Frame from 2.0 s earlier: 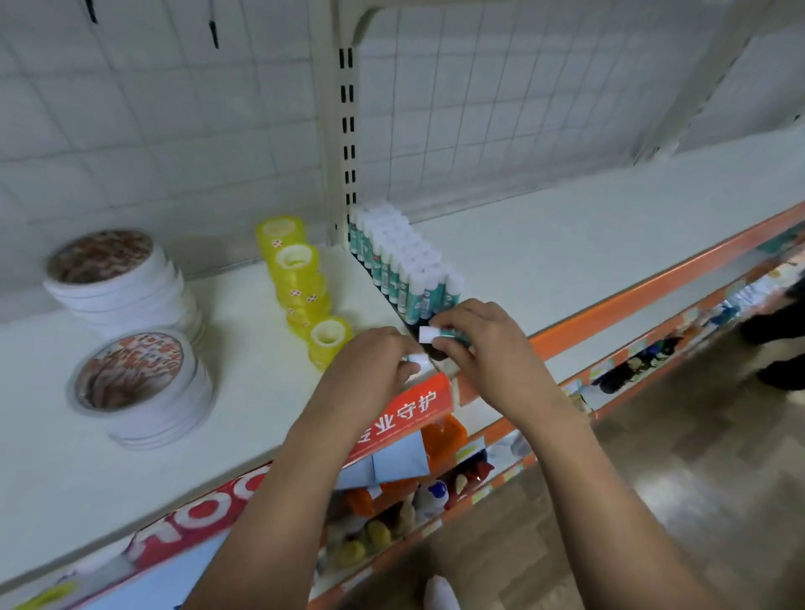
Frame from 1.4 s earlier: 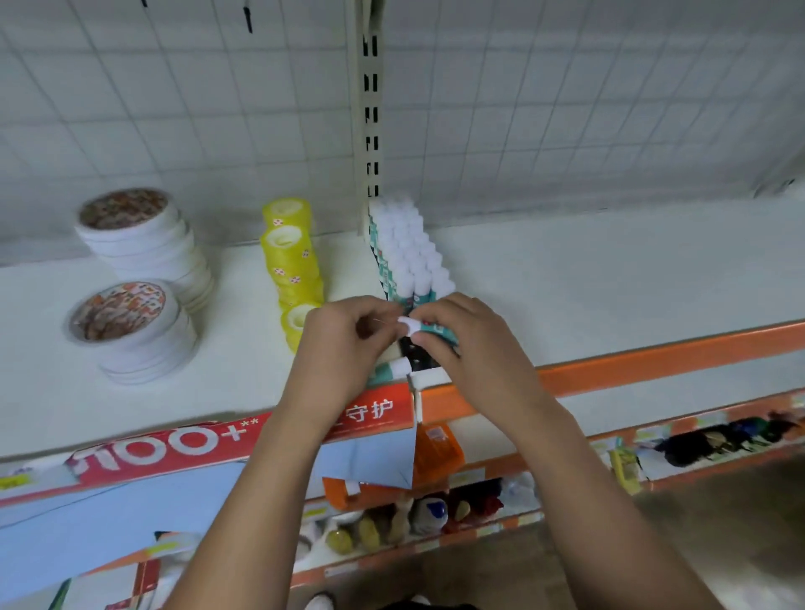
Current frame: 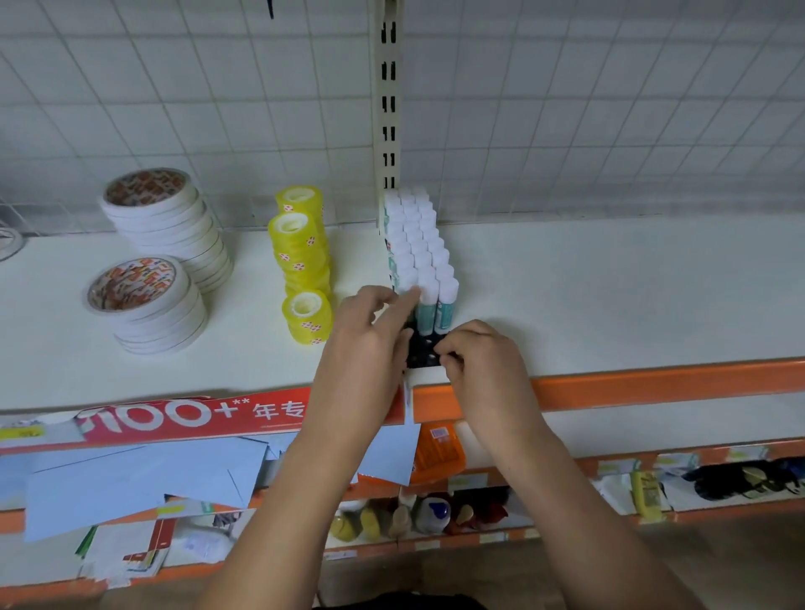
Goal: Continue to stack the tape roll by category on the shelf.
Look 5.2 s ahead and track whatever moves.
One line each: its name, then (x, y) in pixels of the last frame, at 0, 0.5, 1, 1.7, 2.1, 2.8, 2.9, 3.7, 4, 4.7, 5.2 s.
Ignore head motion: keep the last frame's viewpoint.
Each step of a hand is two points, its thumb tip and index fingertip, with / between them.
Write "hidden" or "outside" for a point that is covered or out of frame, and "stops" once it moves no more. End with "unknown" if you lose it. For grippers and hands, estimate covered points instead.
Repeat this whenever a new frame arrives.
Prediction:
green glue stick with white cap: hidden (387, 366) (401, 346) (406, 300) (412, 303) stops
left hand: (394, 331)/(409, 293) (365, 358)/(380, 351) (381, 343)/(384, 328) (408, 307)/(402, 292) (408, 314)/(405, 304) (352, 321)/(355, 314) (295, 323)/(301, 308) outside outside outside outside
right hand: (453, 354)/(437, 352) (401, 365)/(390, 339) (426, 345)/(413, 322) (438, 351)/(421, 337) (439, 356)/(418, 331) (381, 338)/(377, 337) (312, 326)/(309, 322) outside outside outside outside

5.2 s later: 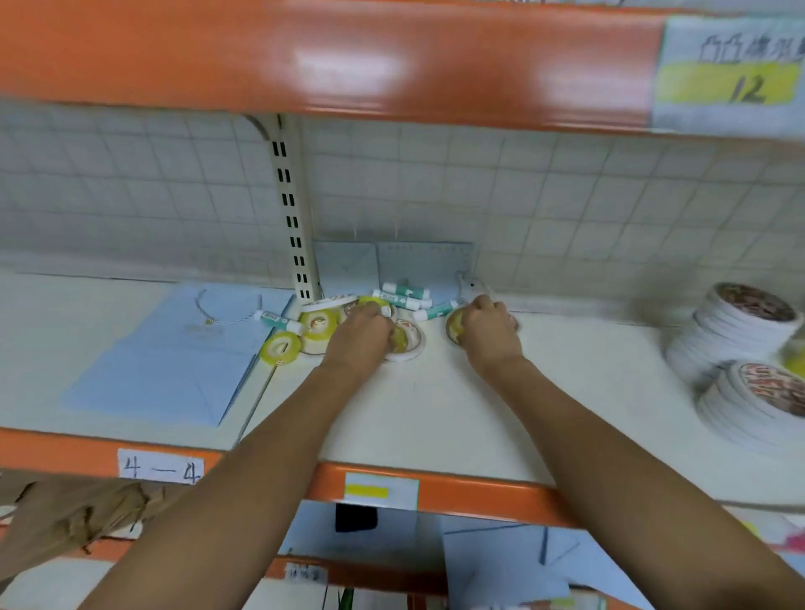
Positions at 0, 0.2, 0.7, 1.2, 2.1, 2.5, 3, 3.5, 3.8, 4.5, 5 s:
small yellow tape roll: (398, 337) (409, 334) (502, 382) outside outside outside outside outside outside outside outside
small yellow tape roll: (457, 326) (460, 330) (556, 391) outside outside outside outside outside outside outside outside
left hand: (388, 336)/(384, 334) (409, 337)/(397, 335) (513, 401)/(512, 357) outside outside outside outside outside outside outside outside
right hand: (478, 336)/(473, 310) (462, 332)/(472, 321) (541, 403)/(554, 372) outside outside outside outside outside outside outside outside

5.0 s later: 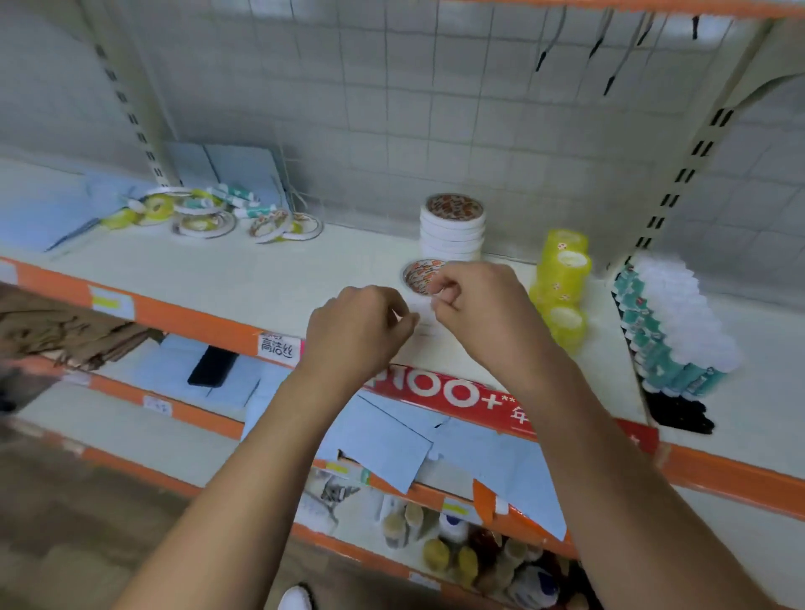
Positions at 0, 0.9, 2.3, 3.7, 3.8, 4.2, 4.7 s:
white double-sided tape roll: (268, 225) (271, 224) (281, 242) (433, 273) (428, 273) (441, 274) (442, 274)
white double-sided tape roll: (299, 226) (299, 226) (325, 239) (434, 275) (431, 274) (426, 269) (424, 269)
left hand: (416, 307)/(405, 312) (259, 241)/(257, 221) (262, 252)/(275, 224) (414, 294)/(432, 238) (406, 293)/(413, 257) (416, 298)/(415, 271) (414, 299)/(417, 279)
right hand: (440, 301)/(432, 294) (275, 252)/(281, 246) (295, 254)/(321, 224) (421, 306)/(450, 284) (422, 305)/(449, 289) (418, 304)/(446, 289) (419, 311)/(452, 295)

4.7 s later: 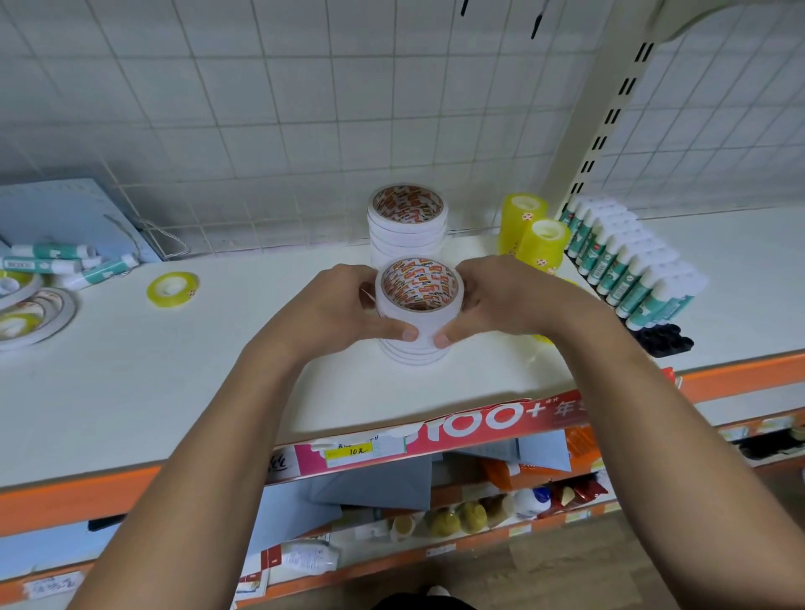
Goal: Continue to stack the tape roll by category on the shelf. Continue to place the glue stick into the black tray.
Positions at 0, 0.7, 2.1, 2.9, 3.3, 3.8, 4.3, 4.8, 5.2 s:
green glue stick with white cap: (101, 272) (101, 272) (101, 272) (82, 282) (63, 280) (152, 327) (524, 422) (727, 384) (726, 343)
green glue stick with white cap: (1, 288) (1, 288) (1, 288) (23, 287) (28, 270) (156, 337) (464, 399) (620, 364) (643, 350)
left hand: (419, 335)/(401, 304) (417, 360)/(396, 317) (16, 348)/(11, 333) outside outside (119, 344)/(124, 327) (475, 417)/(476, 397) (652, 366)/(641, 356) (668, 347)/(657, 338)
right hand: (432, 347)/(446, 309) (425, 353)/(454, 335) (56, 335)/(60, 333) (101, 282)/(93, 260) (71, 283)/(77, 268) (164, 337)/(171, 316) (512, 423)/(517, 407) (701, 384)/(696, 369) (705, 348)/(699, 333)

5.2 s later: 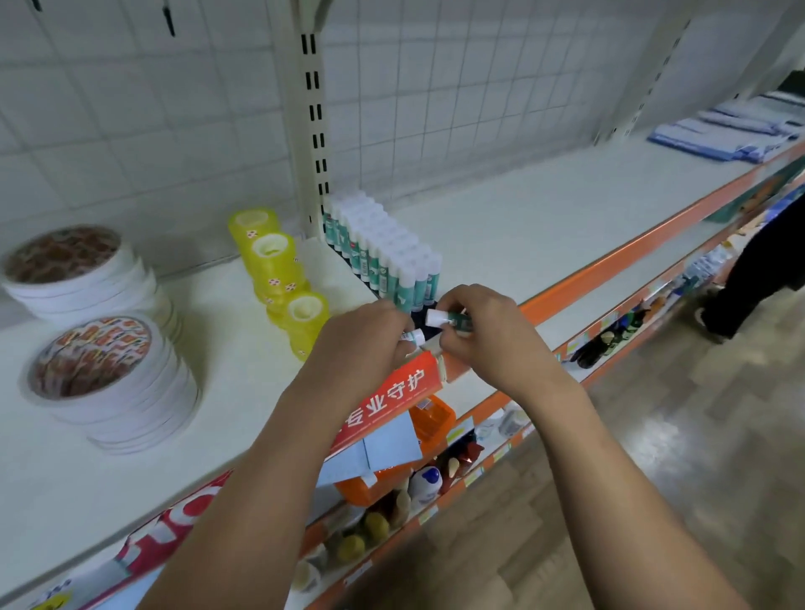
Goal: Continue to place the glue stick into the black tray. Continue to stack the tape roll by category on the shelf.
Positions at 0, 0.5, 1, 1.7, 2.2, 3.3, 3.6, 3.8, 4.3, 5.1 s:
green glue stick with white cap: (448, 319) (445, 309) (456, 284) (440, 283) stops
green glue stick with white cap: (411, 338) (415, 350) hidden hidden (402, 353) (416, 295) (428, 299) (427, 298) (428, 301) (433, 293)
left hand: (415, 334)/(412, 326) (426, 321)/(418, 323) (432, 318)/(429, 313) (424, 324)/(418, 324) (392, 349)/(401, 336) (423, 281)/(413, 267) (436, 286)/(439, 270) (437, 286)/(439, 278) (440, 286)/(445, 279) (149, 548)/(115, 555)
right hand: (445, 325)/(440, 312) (442, 317)/(434, 306) (455, 292)/(448, 277) (442, 289)/(448, 280) (446, 308)/(443, 305) (457, 314)/(450, 318) (460, 313)/(449, 323) (463, 311)/(452, 322) (464, 310)/(451, 320) (193, 541)/(163, 506)

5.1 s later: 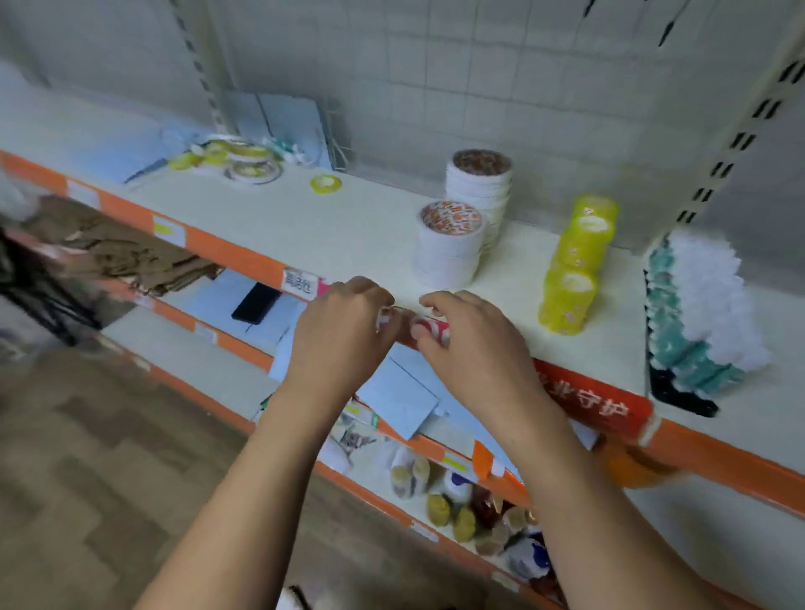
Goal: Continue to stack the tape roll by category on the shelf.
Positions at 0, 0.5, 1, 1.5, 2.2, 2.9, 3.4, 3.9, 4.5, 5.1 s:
green glue stick with white cap: hidden (280, 151) (280, 151) (280, 151) (287, 157) (261, 147) (265, 159) (337, 238) (492, 353) (607, 373)
green glue stick with white cap: hidden (283, 145) (283, 145) (283, 145) (293, 151) (286, 149) (298, 164) (362, 250) (523, 373) (651, 384)
left hand: (402, 308)/(389, 301) (166, 260)/(170, 255) (202, 205)/(208, 197) (226, 165)/(234, 163) (263, 147)/(282, 146) (244, 145)/(248, 134) (245, 154)/(254, 145) (317, 230)/(332, 220) (473, 341)/(496, 335) (592, 358)/(616, 354)
right hand: (418, 320)/(420, 297) (195, 251)/(206, 235) (218, 196)/(225, 190) (254, 164)/(257, 163) (286, 148)/(284, 140) (277, 146)/(282, 140) (284, 159)/(293, 153) (345, 257)/(363, 234) (516, 378)/(524, 356) (651, 391)/(655, 367)

